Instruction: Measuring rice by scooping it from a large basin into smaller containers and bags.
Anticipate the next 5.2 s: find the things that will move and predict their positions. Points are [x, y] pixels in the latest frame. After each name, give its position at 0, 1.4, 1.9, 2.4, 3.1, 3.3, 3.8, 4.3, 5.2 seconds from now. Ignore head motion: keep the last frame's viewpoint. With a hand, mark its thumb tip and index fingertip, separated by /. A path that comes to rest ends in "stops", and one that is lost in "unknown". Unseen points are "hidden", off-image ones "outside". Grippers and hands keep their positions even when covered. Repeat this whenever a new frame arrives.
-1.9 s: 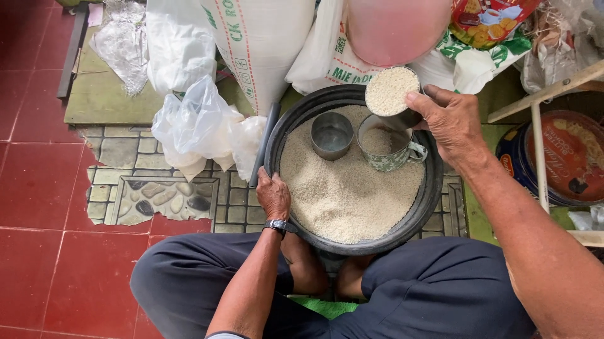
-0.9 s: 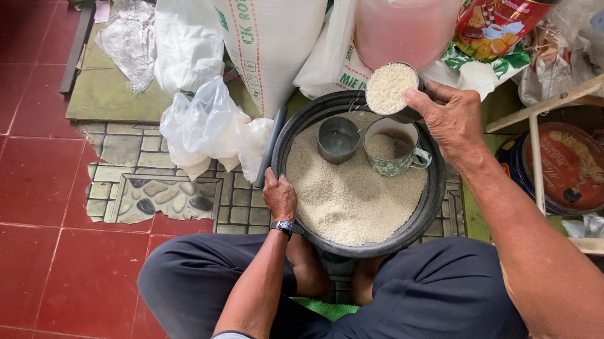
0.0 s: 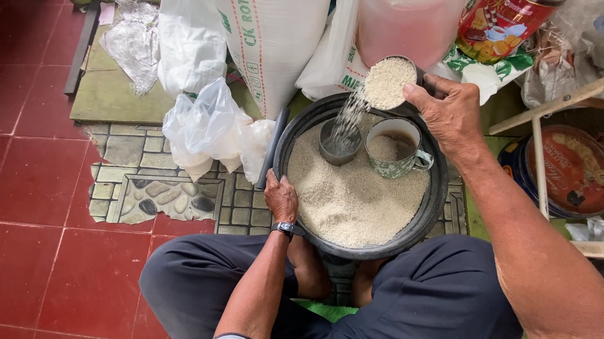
small dark metal measuring cup: [396, 86] [398, 77] [403, 78] [402, 74] [408, 69] [410, 67] [411, 64] [411, 64] [417, 60]
right hand: [401, 85]/[412, 79] [394, 81]/[421, 67] [409, 87]/[422, 70] [404, 83]/[414, 73] [409, 75]/[423, 71] [411, 75]/[428, 68] [411, 74]/[431, 61] [410, 74]/[431, 63] [414, 72]/[437, 52]

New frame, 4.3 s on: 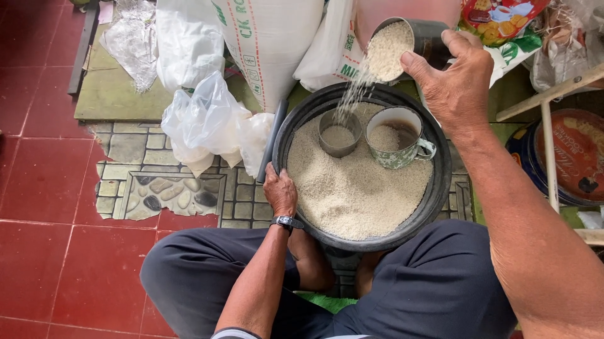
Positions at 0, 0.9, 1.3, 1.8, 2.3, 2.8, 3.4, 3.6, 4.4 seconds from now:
small dark metal measuring cup: [405, 49] [411, 44] [410, 45] [418, 41] [418, 40] [414, 39] [411, 36] [416, 33] [415, 33]
right hand: [404, 59]/[426, 47] [408, 57]/[431, 34] [407, 56]/[429, 34] [412, 53]/[439, 31] [411, 52]/[439, 26] [405, 51]/[436, 22] [399, 49]/[431, 17] [402, 47]/[436, 20] [405, 45]/outside

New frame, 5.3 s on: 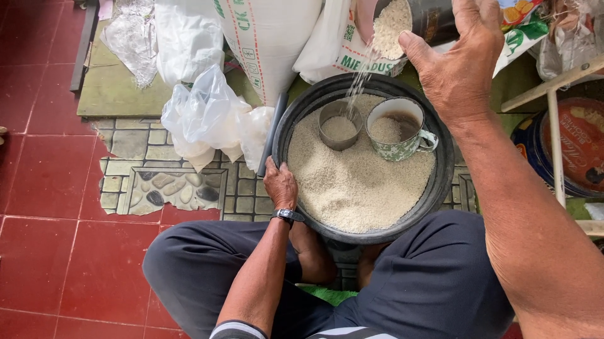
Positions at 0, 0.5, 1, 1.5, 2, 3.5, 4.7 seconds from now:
small dark metal measuring cup: [417, 21] [414, 19] [412, 18] [413, 19] [418, 18] [392, 21] [396, 21]
right hand: [405, 33]/outside [401, 35]/outside [396, 34]/outside [395, 31]/outside [402, 26]/outside [380, 42]/outside [384, 37]/outside

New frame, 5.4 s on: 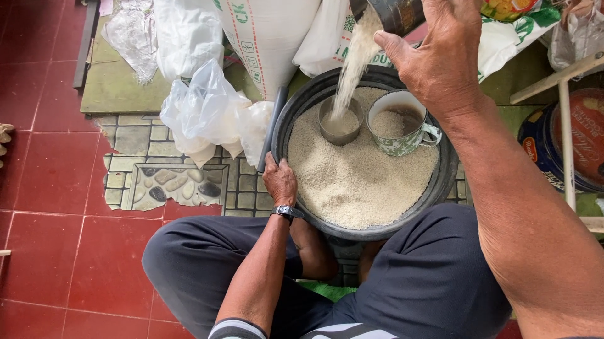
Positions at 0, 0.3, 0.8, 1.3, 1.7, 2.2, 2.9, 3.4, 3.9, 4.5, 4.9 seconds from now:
small dark metal measuring cup: [391, 15] [398, 15] [393, 17] [390, 20] [386, 21] [391, 22] [401, 21] [389, 23] [388, 25] [389, 52] [330, 149]
left hand: [282, 161]/[273, 153] [282, 161]/[272, 153] [281, 161]/[273, 154] [281, 162]/[270, 154] [281, 162]/[272, 154] [281, 162]/[271, 154] [280, 162]/[271, 154] [280, 162]/[271, 154] [281, 162]/[270, 154] [278, 145]/[269, 134] [315, 142]/[316, 132]
right hand: [377, 31]/outside [387, 27]/outside [382, 30]/outside [377, 36]/outside [371, 38]/outside [377, 37]/outside [386, 35]/outside [381, 46]/outside [379, 44]/outside [378, 73]/[404, 13] [331, 151]/[339, 142]

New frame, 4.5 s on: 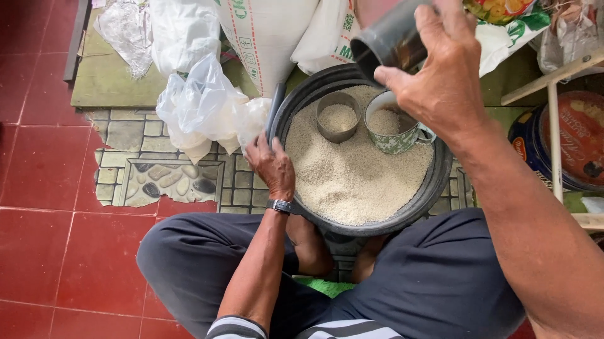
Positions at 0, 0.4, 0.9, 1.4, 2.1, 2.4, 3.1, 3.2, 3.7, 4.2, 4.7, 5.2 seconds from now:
small dark metal measuring cup: [392, 45] [330, 143] [301, 132] [305, 129] [305, 129] [305, 129] [305, 129] [306, 127] [325, 153] [355, 161] [353, 163] [351, 164]
green and white enamel mug: [393, 123] [393, 123] [394, 118] [390, 130] [374, 154] [370, 156] [382, 153] [386, 151] [412, 129] [418, 143] [419, 149] [416, 150]
left hand: [276, 140]/[267, 129] [314, 136]/[315, 126] [291, 142]/[292, 147] [320, 176]/[305, 157] [328, 165]/[317, 152] [334, 164]/[334, 160] [307, 140]/[301, 132] [297, 132]/[287, 120] [316, 157]/[311, 143] [346, 169]/[343, 159] [340, 163]/[337, 156] [336, 167]/[336, 162]
right hand: [381, 66]/[409, 5] [331, 145]/[339, 137] [421, 122]/[428, 126] [404, 131]/[414, 133] [364, 177]/[364, 181] [362, 172]/[371, 179] [400, 154]/[408, 163] [404, 152]/[411, 159] [434, 137]/[439, 143] [431, 152]/[442, 167] [430, 154]/[443, 172] [420, 162]/[429, 169]

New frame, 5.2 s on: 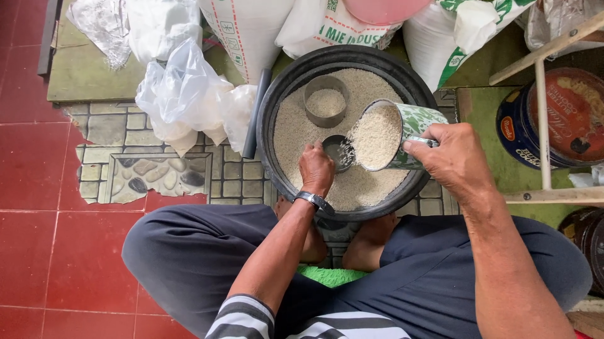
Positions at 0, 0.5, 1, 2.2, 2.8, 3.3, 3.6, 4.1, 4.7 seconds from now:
green and white enamel mug: [398, 136] [394, 132] [399, 119] [399, 122] [406, 119] [397, 129] [397, 127] [398, 119] [407, 120]
left hand: [323, 158]/[323, 152] [271, 142]/[264, 133] [271, 152]/[265, 155] [274, 153]/[267, 154] [274, 153]/[264, 149] stops
right hand: [404, 149]/[414, 155] [410, 141]/[415, 144] [416, 126]/[427, 134] [414, 122]/[441, 123] [418, 122]/[445, 117] [415, 125]/[439, 127] [417, 127]/[425, 128] [416, 117]/[427, 114] [428, 112]/[438, 114]

